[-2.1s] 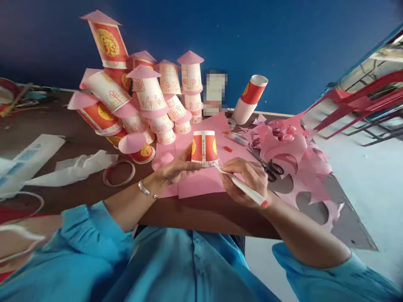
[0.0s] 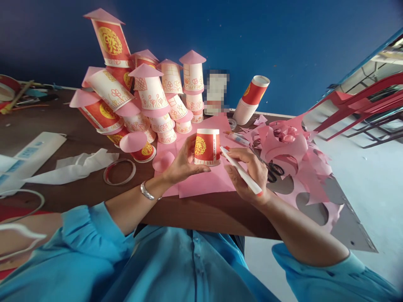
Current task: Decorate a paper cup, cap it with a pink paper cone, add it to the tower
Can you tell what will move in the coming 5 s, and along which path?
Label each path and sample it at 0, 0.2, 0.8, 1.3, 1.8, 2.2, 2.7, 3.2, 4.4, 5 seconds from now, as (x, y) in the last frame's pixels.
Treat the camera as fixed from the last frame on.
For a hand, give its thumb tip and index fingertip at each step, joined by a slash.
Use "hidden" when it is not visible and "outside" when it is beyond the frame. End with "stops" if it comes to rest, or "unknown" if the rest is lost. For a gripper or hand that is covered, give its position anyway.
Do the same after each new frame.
white marker with red end: (242, 172) (242, 172) (243, 171) (245, 178) (238, 185) (239, 183) (238, 187) (238, 186) (241, 187) (238, 184)
left hand: (212, 170)/(206, 134) (213, 171)/(207, 137) (214, 169)/(216, 143) (210, 165)/(210, 143) (209, 167)/(212, 143) (209, 168)/(211, 138) (211, 170)/(211, 135) (210, 172)/(212, 138) (213, 167)/(209, 132) (218, 169)/(206, 133)
right hand: (225, 165)/(227, 156) (226, 168)/(228, 153) (227, 164)/(228, 152) (226, 170)/(225, 161) (221, 172)/(220, 173) (221, 171)/(221, 174) (220, 175)/(219, 176) (219, 176)/(218, 177) (222, 176)/(220, 173) (221, 173)/(219, 169)

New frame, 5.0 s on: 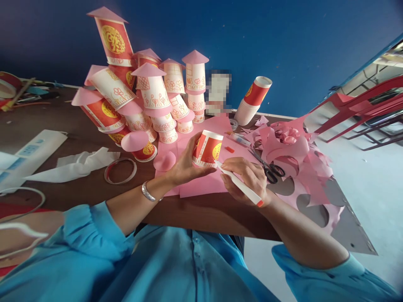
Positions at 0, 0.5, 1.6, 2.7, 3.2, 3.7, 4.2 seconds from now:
white marker with red end: (240, 185) (239, 174) (237, 181) (238, 180) (242, 177) stops
left hand: (219, 169)/(207, 133) (219, 171)/(207, 134) (222, 180)/(214, 141) (221, 180)/(215, 148) (220, 176)/(217, 148) (219, 177)/(215, 151) (218, 176)/(214, 154)
right hand: (222, 174)/(220, 170) (226, 166)/(221, 157) (222, 169)/(225, 169) (225, 168)/(226, 167) (228, 165)/(229, 165) stops

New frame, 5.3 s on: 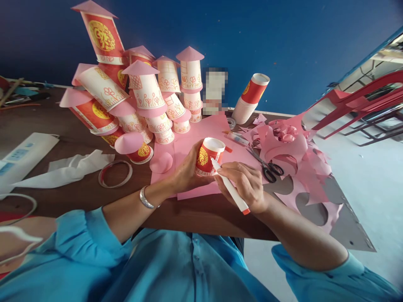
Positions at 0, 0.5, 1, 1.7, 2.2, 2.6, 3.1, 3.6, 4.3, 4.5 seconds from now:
white marker with red end: (230, 188) (229, 186) (227, 186) (234, 184) (236, 184) (236, 184) (239, 181) (240, 182) (229, 186) (227, 186)
left hand: (220, 181)/(213, 145) (220, 182)/(212, 145) (220, 179)/(211, 143) (217, 175)/(209, 150) (215, 174)/(208, 151) (214, 174)/(209, 152) (213, 177)/(211, 152) (213, 176)/(210, 154) (219, 182)/(213, 147) (219, 181)/(212, 147)
right hand: (217, 175)/(218, 177) (216, 175)/(216, 176) (214, 176)/(215, 178) (220, 171)/(221, 173) (222, 169)/(222, 170) (223, 169)/(222, 170) (224, 168)/(225, 168) (225, 169)/(225, 170) (216, 175)/(216, 176) (214, 176)/(214, 176)

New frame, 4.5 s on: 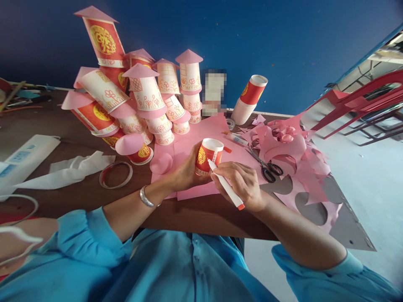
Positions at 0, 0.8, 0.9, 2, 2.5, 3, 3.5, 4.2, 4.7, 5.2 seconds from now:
red paper cup with gold emblem: (208, 157) (207, 154) (207, 154) (206, 155) (207, 156) (206, 156) (207, 155) (205, 146) (207, 148) (210, 143)
white marker with red end: (226, 185) (235, 180) (235, 180) (239, 182) (234, 182) (233, 184) (232, 184) (240, 152) (233, 156) (237, 154)
left hand: (219, 181)/(211, 147) (216, 176)/(208, 152) (216, 175)/(208, 152) (216, 175)/(213, 151) (217, 178)/(212, 148) (217, 178)/(210, 148) (217, 176)/(209, 146) (206, 165)/(204, 137) (211, 167)/(203, 138) (210, 162)/(201, 137)
right hand: (214, 176)/(214, 176) (223, 168)/(222, 169) (223, 168)/(222, 169) (225, 169)/(225, 169) (221, 170)/(221, 170) (220, 171)/(220, 174) (219, 172)/(218, 176) (224, 156)/(226, 141) (215, 163)/(218, 146) (218, 160)/(223, 143)

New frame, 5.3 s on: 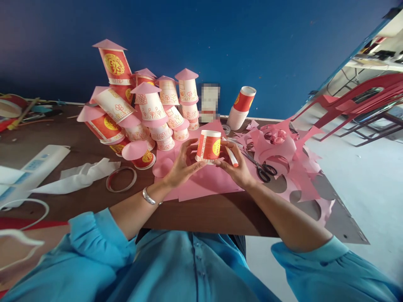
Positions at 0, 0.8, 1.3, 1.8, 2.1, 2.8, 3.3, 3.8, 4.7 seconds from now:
red paper cup with gold emblem: (209, 147) (203, 147) (205, 152) (203, 152) (202, 153) (206, 156) (205, 156) (203, 155) (201, 153)
white marker with red end: (231, 155) (229, 157) (228, 157) (227, 158) (234, 163) (221, 181) (224, 179) (228, 176) (227, 177)
left hand: (206, 163)/(199, 142) (207, 164)/(204, 144) (212, 172)/(213, 151) (206, 165)/(208, 148) (209, 165)/(208, 154) (212, 171)/(205, 156) (212, 168)/(205, 156) (211, 167)/(207, 156) (209, 166)/(205, 157)
right hand: (214, 162)/(219, 146) (213, 162)/(218, 146) (209, 166)/(217, 145) (210, 165)/(216, 147) (223, 162)/(219, 145) (212, 176)/(213, 174) (215, 173)/(214, 171) (219, 168)/(219, 167) (220, 169)/(218, 170)

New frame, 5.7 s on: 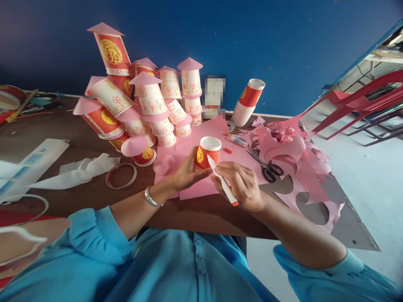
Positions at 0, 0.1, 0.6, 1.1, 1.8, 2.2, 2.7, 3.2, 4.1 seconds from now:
white marker with red end: (222, 181) (222, 181) (221, 184) (222, 184) (228, 180) (232, 179) (223, 184) (223, 182) (231, 177)
right hand: (213, 175)/(214, 175) (214, 175)/(214, 174) (214, 176)/(213, 179) (215, 176)/(214, 178) (220, 170)/(219, 171) (223, 169)/(222, 171) (215, 178)/(213, 177) (216, 176)/(214, 175) (223, 168)/(221, 169)

